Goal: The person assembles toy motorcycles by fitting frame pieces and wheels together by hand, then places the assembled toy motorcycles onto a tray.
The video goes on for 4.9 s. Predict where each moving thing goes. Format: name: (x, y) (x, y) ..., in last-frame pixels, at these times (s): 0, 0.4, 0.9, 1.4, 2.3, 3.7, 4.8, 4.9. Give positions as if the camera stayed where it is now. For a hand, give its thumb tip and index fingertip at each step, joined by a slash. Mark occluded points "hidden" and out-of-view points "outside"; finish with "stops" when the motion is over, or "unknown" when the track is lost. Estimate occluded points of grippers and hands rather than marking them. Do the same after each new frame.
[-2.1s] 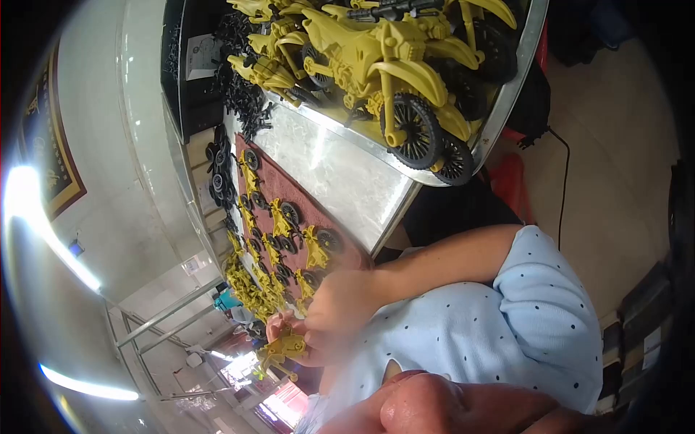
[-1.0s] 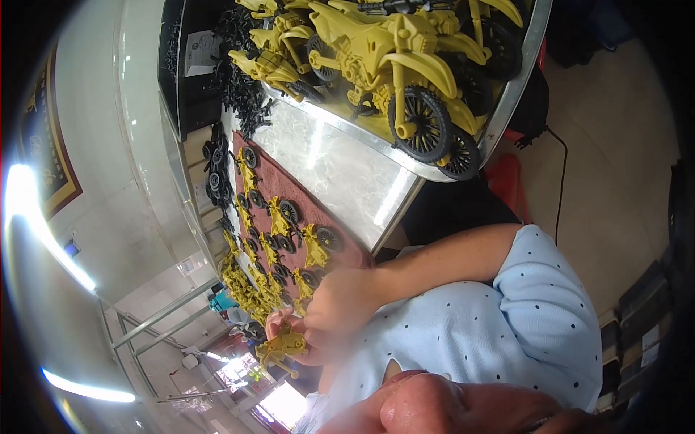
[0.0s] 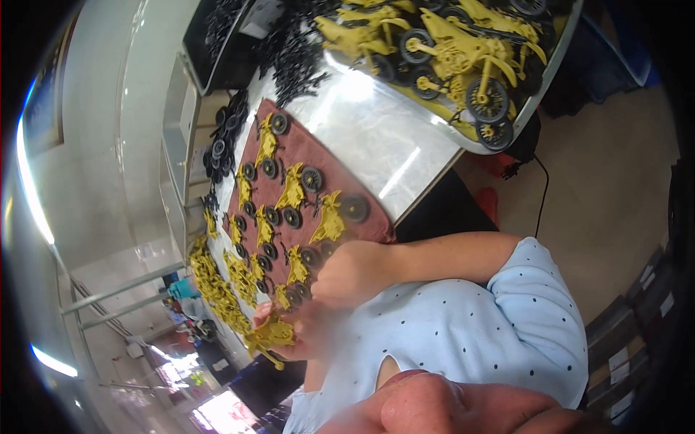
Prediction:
yellow toy motorcycle with black wheels: (330, 220) (330, 220) (347, 205) (351, 203) (349, 207) (347, 205) (330, 210) (321, 208)
yellow plastic frame half: (271, 335) (280, 297) (339, 206) (345, 205) (342, 209) (342, 208) (325, 215) hidden
left hand: (294, 323)/(253, 317) (295, 299)/(265, 297) (353, 230)/(325, 213) (355, 231)/(328, 214) (355, 232)/(327, 217) (356, 227)/(335, 208) (331, 225)/(320, 217) (326, 225)/(314, 220)
right hand: (328, 305)/(334, 292) (338, 282)/(337, 282) (350, 191)/(344, 161) (349, 208)/(352, 171) (347, 212)/(344, 180) (368, 221)/(333, 199) (338, 209)/(318, 206) (331, 211)/(299, 194)

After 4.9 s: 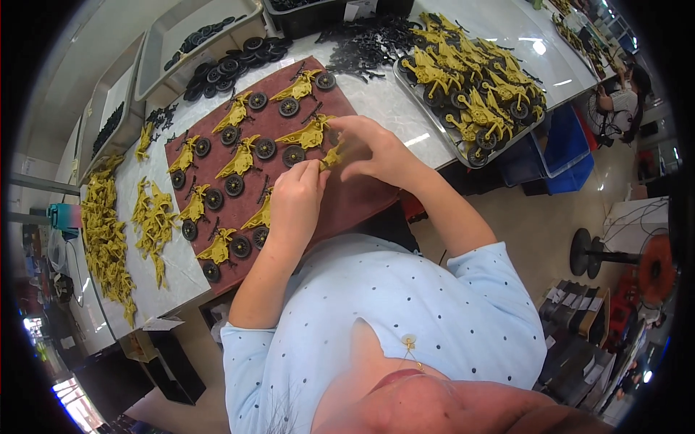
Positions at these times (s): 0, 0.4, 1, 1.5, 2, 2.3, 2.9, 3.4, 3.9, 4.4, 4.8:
yellow toy motorcycle with black wheels: (329, 159) (331, 178) (340, 185) (336, 182) (334, 197) (333, 196) (339, 169) (339, 188) (417, 126) (393, 121) (406, 131)
left hand: (327, 176)/(319, 166) (323, 192)/(314, 180) (322, 205)/(311, 187) (330, 209)/(315, 183) (313, 209)/(322, 189) (316, 203)/(326, 184) (334, 209)/(330, 171) (321, 197)/(312, 173) (190, 223)/(182, 216) (162, 224)/(156, 205) (152, 222)/(145, 207)
right hand: (344, 164)/(335, 135) (340, 185)/(335, 163) (355, 192)/(350, 162) (350, 192)/(348, 158) (338, 214)/(337, 182) (343, 194)/(338, 176) (361, 173)/(351, 152) (360, 175)/(349, 161) (424, 127)/(440, 107) (374, 120)/(381, 92) (344, 134)/(343, 106)

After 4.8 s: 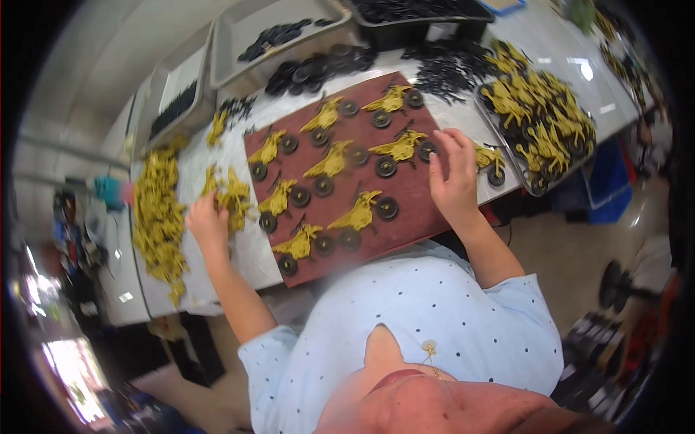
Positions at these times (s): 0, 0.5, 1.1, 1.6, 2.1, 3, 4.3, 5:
yellow toy motorcycle with black wheels: (357, 214) (357, 214) (357, 214) (357, 214) (357, 214) (357, 214) (357, 214) (371, 208)
yellow plastic frame half: (210, 190) (162, 204) (168, 208) (190, 194) (206, 194) (206, 196) (355, 185) (373, 204)
left hand: (221, 209)/(215, 193) (171, 206)/(164, 192) (172, 215)/(163, 204) (194, 204)/(187, 189) (209, 202)/(203, 187) (209, 205)/(202, 189) (352, 207)/(353, 171) (370, 227)/(358, 200)
right hand: (439, 155)/(444, 131) (451, 181)/(462, 165) (446, 199)/(449, 178) stops

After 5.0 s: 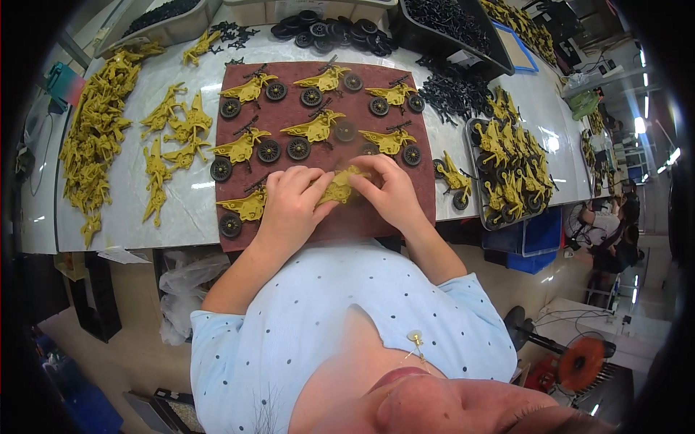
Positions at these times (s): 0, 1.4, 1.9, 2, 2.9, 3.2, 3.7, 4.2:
yellow toy motorcycle with black wheels: (341, 188) (337, 188) (327, 186) (329, 189) (344, 179) (338, 186) (335, 208) (331, 208)
left hand: (329, 206)/(329, 175) (327, 210)/(322, 198) (322, 204)/(318, 184) (319, 202)/(320, 181) (329, 203)/(330, 168) (327, 200)/(323, 178) (329, 198)/(327, 181) (323, 223)/(328, 206)
right hand: (352, 178)/(353, 160) (342, 199)/(344, 170) (342, 196)/(333, 182) (339, 191)/(333, 180) (357, 180)/(348, 163) (356, 191)/(348, 170) (352, 191)/(342, 200) (350, 187)/(339, 199)

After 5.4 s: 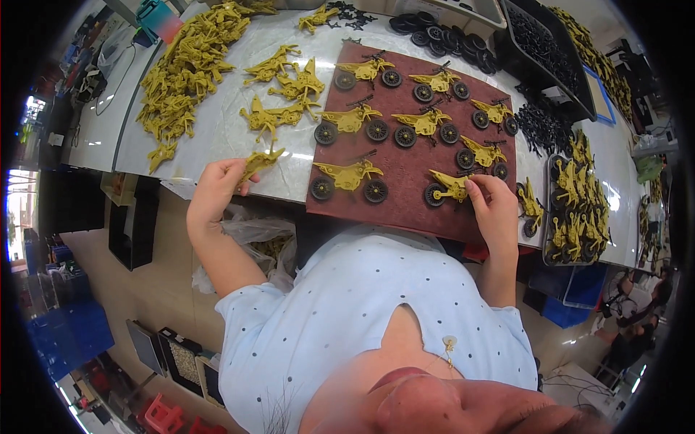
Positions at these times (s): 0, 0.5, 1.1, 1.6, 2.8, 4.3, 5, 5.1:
yellow toy motorcycle with black wheels: (349, 175) (349, 175) (348, 174) (348, 175) (347, 171) (372, 197) (384, 180) (386, 182)
yellow plastic frame half: (258, 163) (355, 173) (345, 172) (347, 173) (346, 172) hidden hidden hidden
left hand: (245, 167)/(253, 163) (331, 191)/(343, 164) (336, 189)/(347, 165) (332, 185)/(346, 168) (348, 180)/(349, 158) (358, 212)/(358, 185) (358, 182)/(358, 167) (363, 187)/(361, 174)
right hand: (469, 183)/(474, 180) (392, 186)/(400, 162) (369, 203)/(359, 179) (365, 207)/(356, 179) (364, 169)/(362, 162) (379, 205)/(387, 181) (416, 188)/(411, 147) (390, 204)/(394, 165)

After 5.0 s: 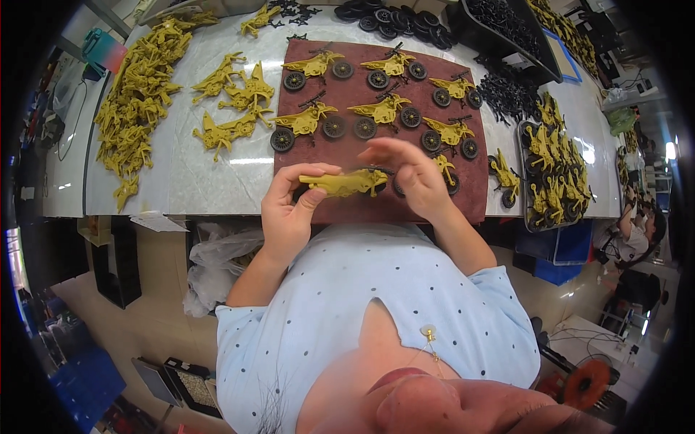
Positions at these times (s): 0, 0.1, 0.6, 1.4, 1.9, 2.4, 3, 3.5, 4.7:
yellow toy motorcycle with black wheels: (506, 176) (506, 176) (506, 176) (506, 176) (506, 176) (506, 176) (506, 176) (491, 168) (570, 164)
yellow toy motorcycle with black wheels: (441, 167) (441, 167) (441, 167) (441, 167) (441, 167) (434, 183) (499, 172) (487, 165) (568, 158)
yellow toy motorcycle with black wheels: (347, 183) (349, 185) (354, 184) (368, 202) (417, 172) (424, 185) (502, 169) (490, 162) (570, 154)
left hand: (323, 186)/(320, 171) (329, 191)/(325, 177) (336, 203)/(322, 154) (356, 226)/(353, 199) (402, 201)/(424, 154) (397, 198)/(425, 167) (398, 186)/(418, 162) (392, 185)/(408, 178) (392, 184)/(404, 179)
right hand: (384, 182)/(373, 140) (359, 203)/(358, 161) (368, 162)/(358, 177) (374, 180)/(362, 186) (429, 165)/(445, 145) (423, 190)/(440, 161) (498, 175)/(516, 173) (481, 182)/(501, 165) (563, 158)/(571, 163)

